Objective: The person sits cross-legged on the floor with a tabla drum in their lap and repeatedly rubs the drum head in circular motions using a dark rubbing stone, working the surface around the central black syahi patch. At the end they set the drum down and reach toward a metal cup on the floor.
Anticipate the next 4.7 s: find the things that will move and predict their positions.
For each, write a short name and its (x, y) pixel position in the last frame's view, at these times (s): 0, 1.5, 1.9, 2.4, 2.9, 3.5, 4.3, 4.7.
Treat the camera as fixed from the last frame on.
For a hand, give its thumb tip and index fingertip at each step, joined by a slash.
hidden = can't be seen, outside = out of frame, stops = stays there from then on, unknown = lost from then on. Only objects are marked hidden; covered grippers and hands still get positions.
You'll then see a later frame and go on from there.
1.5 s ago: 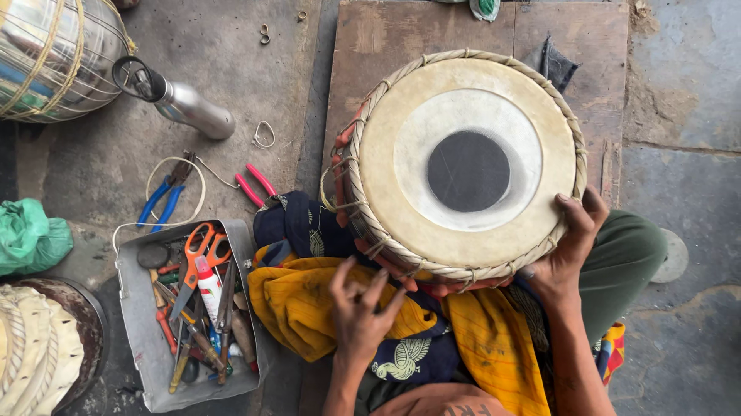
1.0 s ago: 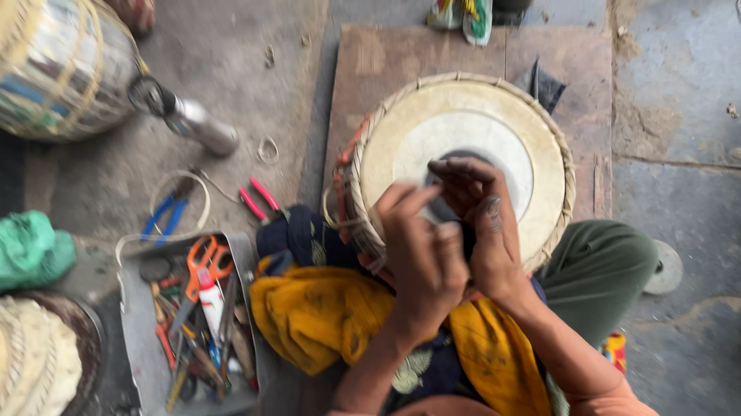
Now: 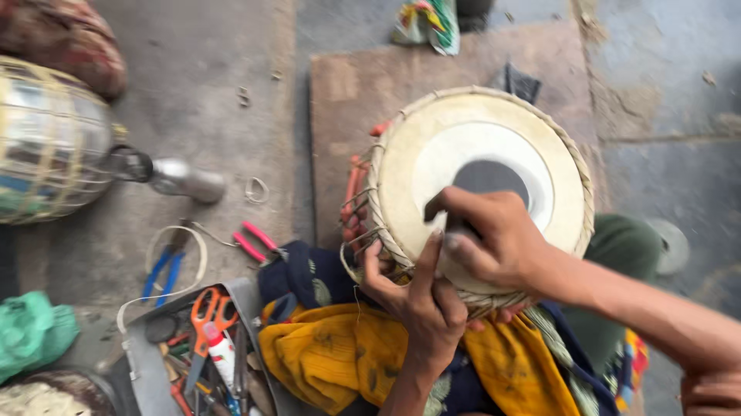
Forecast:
tabla drum: (478, 199) (488, 194) (478, 206) (491, 193) (463, 199) (488, 192) (501, 178) (484, 200)
left hand: (422, 282)/(419, 243) (436, 293)/(432, 256) (440, 291)/(422, 256) (441, 289)/(400, 249) (437, 276)/(367, 249) (452, 271)/(412, 232) (433, 273)/(429, 232) (415, 289)/(411, 246)
right hand: (464, 201)/(463, 192) (468, 222)/(473, 215) (470, 207)/(476, 203) (458, 193)/(466, 189) (419, 129)/(430, 129) (477, 146)/(488, 147) (461, 229)/(474, 224) (466, 169)/(481, 174)

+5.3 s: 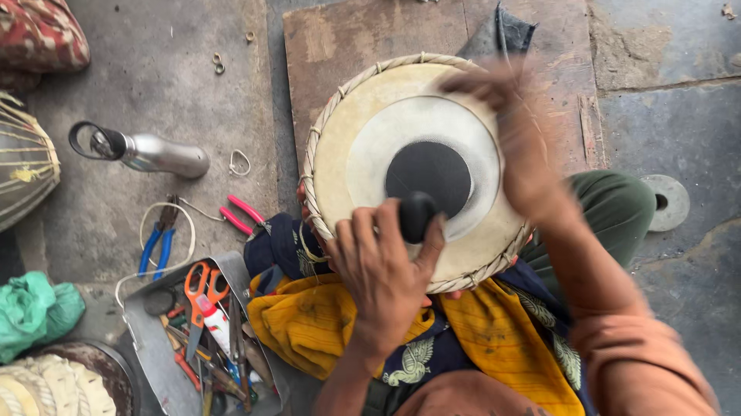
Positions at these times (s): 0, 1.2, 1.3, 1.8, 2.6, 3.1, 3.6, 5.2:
tabla drum: (421, 173) (425, 178) (422, 178) (428, 184) (435, 181) (434, 178) (431, 178) (413, 176)
left hand: (434, 226)/(383, 200) (449, 152)/(462, 120) (425, 121)/(431, 85) (486, 227)/(505, 210) (402, 103)/(399, 72) (515, 288)/(528, 278) (378, 114)/(365, 92) (413, 110)/(396, 97)
right hand: (476, 123)/(455, 92) (534, 83)/(507, 98) (532, 81)/(506, 96) (526, 85)/(509, 87) (546, 77)/(523, 105) (549, 76)/(533, 104) (550, 75)/(539, 101) (555, 82)/(522, 107)

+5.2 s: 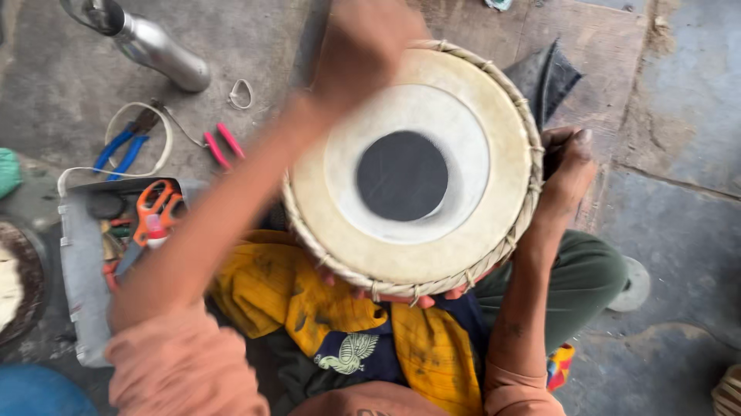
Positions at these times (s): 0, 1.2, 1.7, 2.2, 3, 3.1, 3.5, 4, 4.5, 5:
tabla drum: (412, 169) (408, 178) (396, 163) (401, 174) (429, 200) (428, 197) (428, 197) (435, 200) stops
left hand: (441, 99)/(429, 78) (463, 173)/(444, 158) (430, 206)/(405, 191) (409, 88)/(377, 83) (436, 252)/(423, 253) (434, 242)/(419, 223) (340, 240)/(297, 206) (351, 257)/(329, 210) (379, 260)/(382, 221) (374, 266)/(375, 221)
right hand: (583, 130)/(540, 143) (580, 144)/(537, 160) (575, 118)/(533, 132) (580, 135)/(538, 153) (590, 215)/(568, 217) (590, 219)/(590, 215) (367, 244)/(359, 203) (379, 199)/(374, 178) (422, 186)/(431, 173) (424, 204)/(428, 194)

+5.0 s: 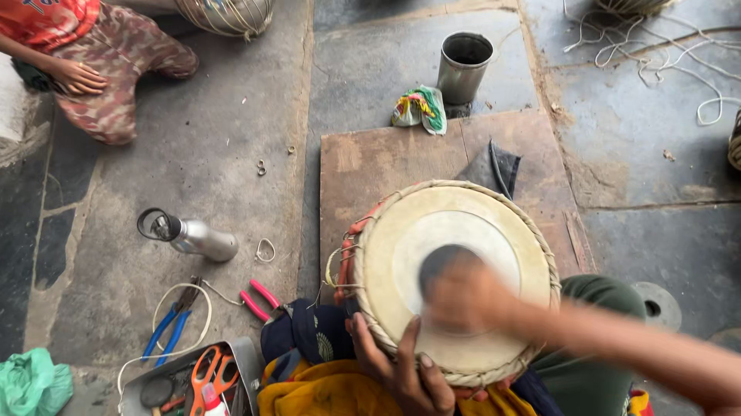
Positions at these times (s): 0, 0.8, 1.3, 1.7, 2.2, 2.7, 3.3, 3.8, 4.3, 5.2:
tabla drum: (456, 283) (452, 281) (456, 281) (454, 280) (455, 278) (458, 269) (452, 274) (459, 269) (472, 256) (458, 263)
left hand: (425, 360)/(411, 320) (421, 366)/(403, 324) (428, 360)/(405, 319) (434, 366)/(400, 325) (431, 365)/(389, 329) (436, 366)/(391, 329) (429, 352)/(377, 328) (432, 347)/(404, 311) (443, 348)/(401, 314) (468, 362)/(377, 344)
right hand: (444, 293)/(444, 283) (441, 276)/(443, 266) (448, 276)/(448, 265) (444, 272)/(445, 262) (449, 280)/(449, 270) (431, 321)/(429, 309) (434, 320)/(432, 308) (471, 260)/(471, 249) (455, 282)/(457, 269) (407, 323)/(402, 307)

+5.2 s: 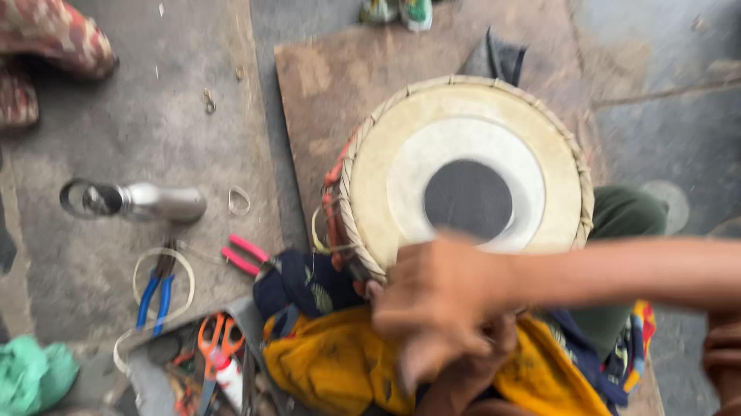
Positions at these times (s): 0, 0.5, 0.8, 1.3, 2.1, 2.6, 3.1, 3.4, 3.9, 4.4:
tabla drum: (465, 194) (454, 225) (453, 220) (456, 216) (447, 217) (445, 217) (445, 218) (439, 218) (444, 209) (448, 208)
dark rubbing stone: hidden (470, 97) (453, 167) (422, 291) hidden hidden hidden hidden hidden hidden
left hand: (484, 305)/(380, 301) (470, 325)/(366, 313) (469, 318)/(395, 293) (436, 271)/(421, 259) (543, 237)/(568, 228) (457, 165)/(472, 148) (480, 198)/(496, 185) (421, 146)/(429, 127) (534, 281)/(552, 275) (429, 201)/(434, 189)
right hand: (409, 265)/(401, 248) (439, 128)/(449, 114) (440, 146)/(449, 141) (526, 127)/(521, 86) (497, 141)/(491, 121) (493, 137)/(491, 122) (489, 142)/(492, 127) (490, 142)/(491, 126) (503, 146)/(506, 126) (499, 140)/(513, 129)

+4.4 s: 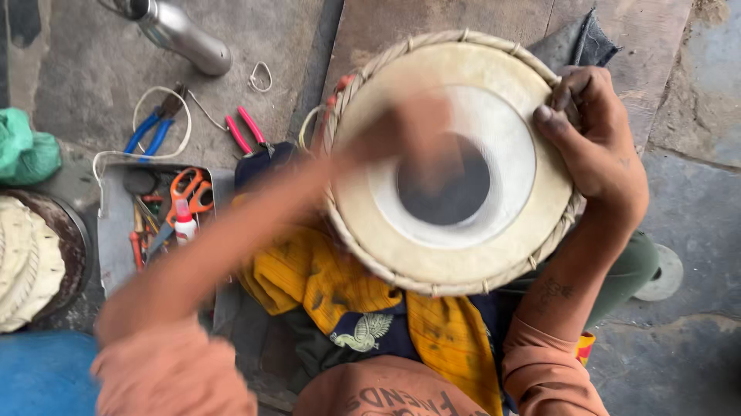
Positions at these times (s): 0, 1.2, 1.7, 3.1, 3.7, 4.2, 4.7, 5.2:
tabla drum: (454, 163) (443, 173) (450, 165) (458, 159) (458, 164) stops
left hand: (438, 137)/(448, 125) (521, 234)/(537, 230) (499, 88)/(508, 75) (437, 136)/(436, 128) (434, 133)/(430, 126) (461, 178)/(459, 172) (503, 133)/(501, 124) (525, 320)/(525, 312)
right hand: (540, 113)/(559, 108) (547, 131)/(573, 133) (561, 129)/(588, 130) (570, 138)/(596, 143) (571, 141)/(596, 144) (573, 143)/(598, 146) (579, 150)/(601, 147) (567, 163)/(586, 157)

